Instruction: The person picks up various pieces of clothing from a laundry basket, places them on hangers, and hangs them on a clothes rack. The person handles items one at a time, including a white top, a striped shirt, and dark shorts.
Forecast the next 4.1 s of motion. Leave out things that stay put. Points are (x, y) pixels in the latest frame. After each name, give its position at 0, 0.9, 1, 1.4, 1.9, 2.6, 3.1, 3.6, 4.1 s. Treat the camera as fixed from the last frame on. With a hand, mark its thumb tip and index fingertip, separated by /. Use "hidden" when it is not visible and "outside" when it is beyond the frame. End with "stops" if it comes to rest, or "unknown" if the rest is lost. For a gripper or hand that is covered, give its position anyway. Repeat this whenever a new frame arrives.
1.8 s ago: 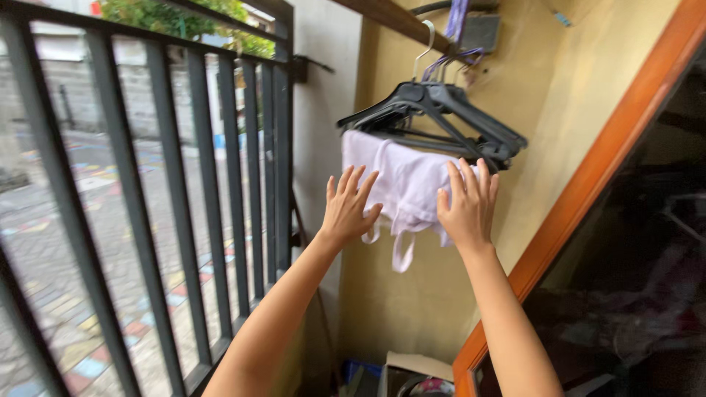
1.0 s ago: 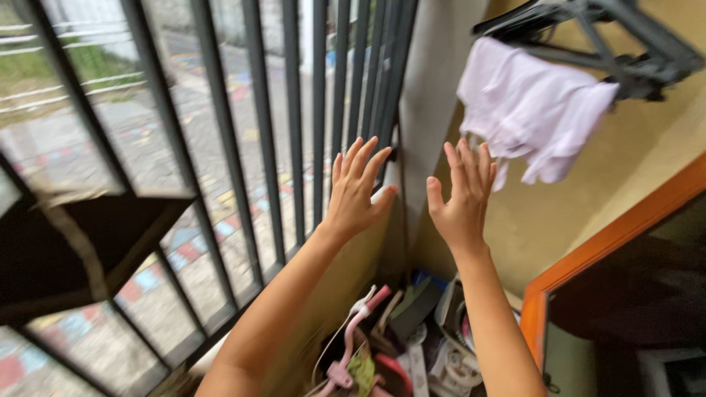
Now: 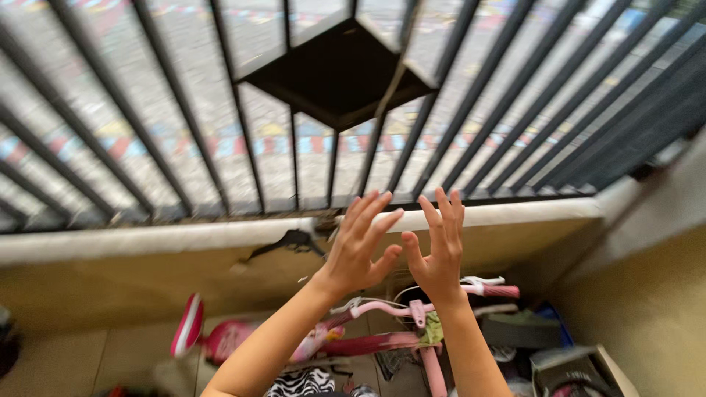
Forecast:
left hand: (399, 246)/(398, 211) (133, 357)/(95, 335) (88, 382)/(45, 365) outside outside outside outside outside outside
right hand: (405, 230)/(422, 200) (157, 328)/(141, 298) (120, 347)/(99, 317) outside outside outside outside outside outside

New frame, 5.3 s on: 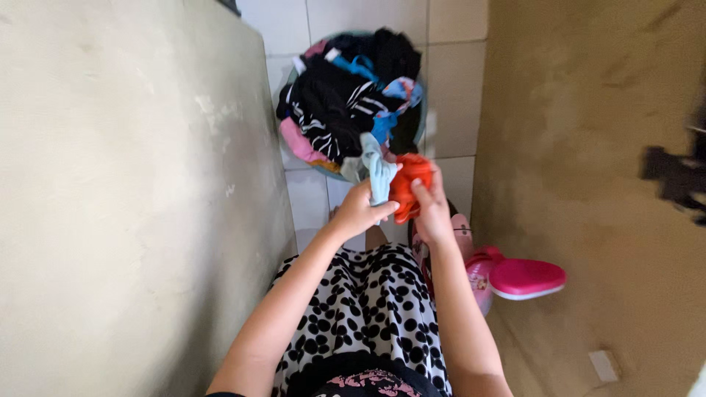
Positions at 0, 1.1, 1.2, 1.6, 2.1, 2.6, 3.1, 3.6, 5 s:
light blue small garment: (375, 171) (529, 270) (537, 293) outside outside outside outside outside outside
red-orange small garment: (410, 185) outside outside outside outside outside outside outside outside
left hand: (397, 205)/(397, 166) outside outside outside outside outside outside outside outside
right hand: (416, 179)/(417, 156) outside outside outside outside outside outside outside outside

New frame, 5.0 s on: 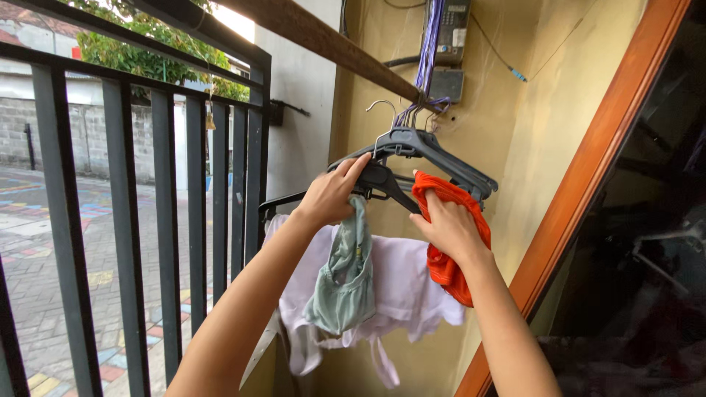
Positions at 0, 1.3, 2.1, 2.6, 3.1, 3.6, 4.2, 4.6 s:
pale lilac camisole top: (386, 285) (387, 315) (360, 332) (375, 346) (398, 264) (402, 231) (398, 237) (384, 267)
black plastic hanger: (375, 180) (368, 215) (367, 253) (378, 240) (420, 153) (411, 128) (403, 136) (389, 147)
light blue small garment: (345, 276) (344, 305) (328, 250) (346, 261) (391, 163) (382, 141) (376, 150) (343, 169)
red-orange small garment: (455, 232) (379, 230) (378, 280) (409, 278) (437, 191) (419, 161) (413, 173) (397, 186)
left hand: (347, 203)/(366, 152) (345, 237)/(352, 220) (353, 181)/(352, 176) (335, 212)/(338, 210) (323, 168)/(327, 153) (340, 183)/(334, 156) (335, 180)/(329, 159) (323, 189)/(317, 162)
right hand: (415, 216)/(426, 184) (398, 229)/(400, 227) (383, 258)/(375, 247) (406, 251)/(399, 240) (441, 165)/(438, 162) (428, 134)/(429, 135) (417, 147)/(419, 143) (394, 160)/(402, 140)

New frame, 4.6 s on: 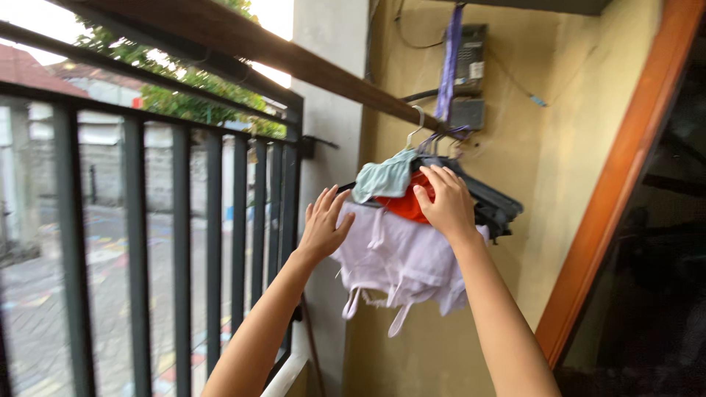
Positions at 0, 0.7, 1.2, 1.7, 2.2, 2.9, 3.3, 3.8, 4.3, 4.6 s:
left hand: (352, 215)/(346, 191) (223, 335)/(210, 284) outside unknown
right hand: (418, 186)/(424, 168) (270, 317)/(282, 274) outside outside unknown

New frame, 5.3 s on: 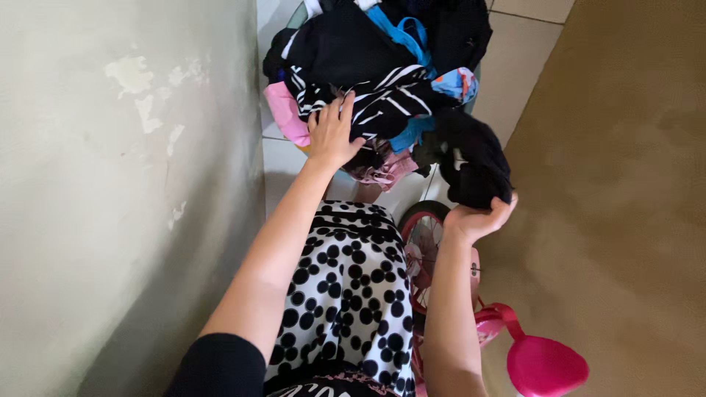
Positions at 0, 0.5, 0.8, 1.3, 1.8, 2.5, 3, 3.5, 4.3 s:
plain black garment: (474, 160) (435, 135) (407, 105) hidden hidden hidden hidden hidden hidden
black shirt with white stripes: (359, 105) (327, 114) (287, 127) (368, 228) outside hidden hidden hidden hidden
left hand: (360, 141)/(350, 95) (307, 137)/(302, 128) (266, 148)/(259, 141) (272, 215)/(284, 166) unknown
right hand: (497, 200)/(503, 185) (441, 161)/(445, 155) (379, 152)/(401, 130) (440, 252)/(449, 201) outside unknown

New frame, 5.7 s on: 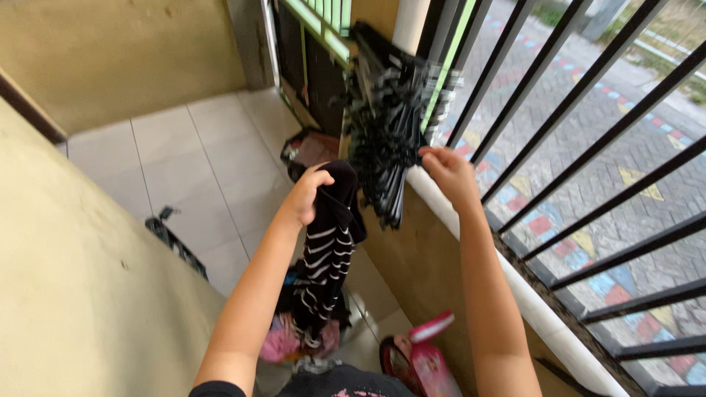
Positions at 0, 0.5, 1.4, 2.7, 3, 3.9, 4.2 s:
black shirt with white stripes: (331, 243) (319, 156) (322, 169) (319, 174) (297, 195) (242, 258) (247, 260)
black plastic hanger with clips: hidden (399, 69) (415, 75) (430, 46) (407, 75) (366, 196) (352, 192)
left hand: (331, 180)/(346, 170) (311, 85)/(326, 77) (315, 96)/(327, 83) (310, 112)/(321, 98) (279, 145)/(295, 123) (240, 218)/(250, 207) (247, 226)/(260, 207)
right hand: (427, 159)/(424, 154) (404, 73)/(424, 86) (428, 83)/(439, 84) (455, 103)/(457, 87) (425, 154)/(424, 136) (399, 214)/(407, 209) (394, 198)/(404, 193)

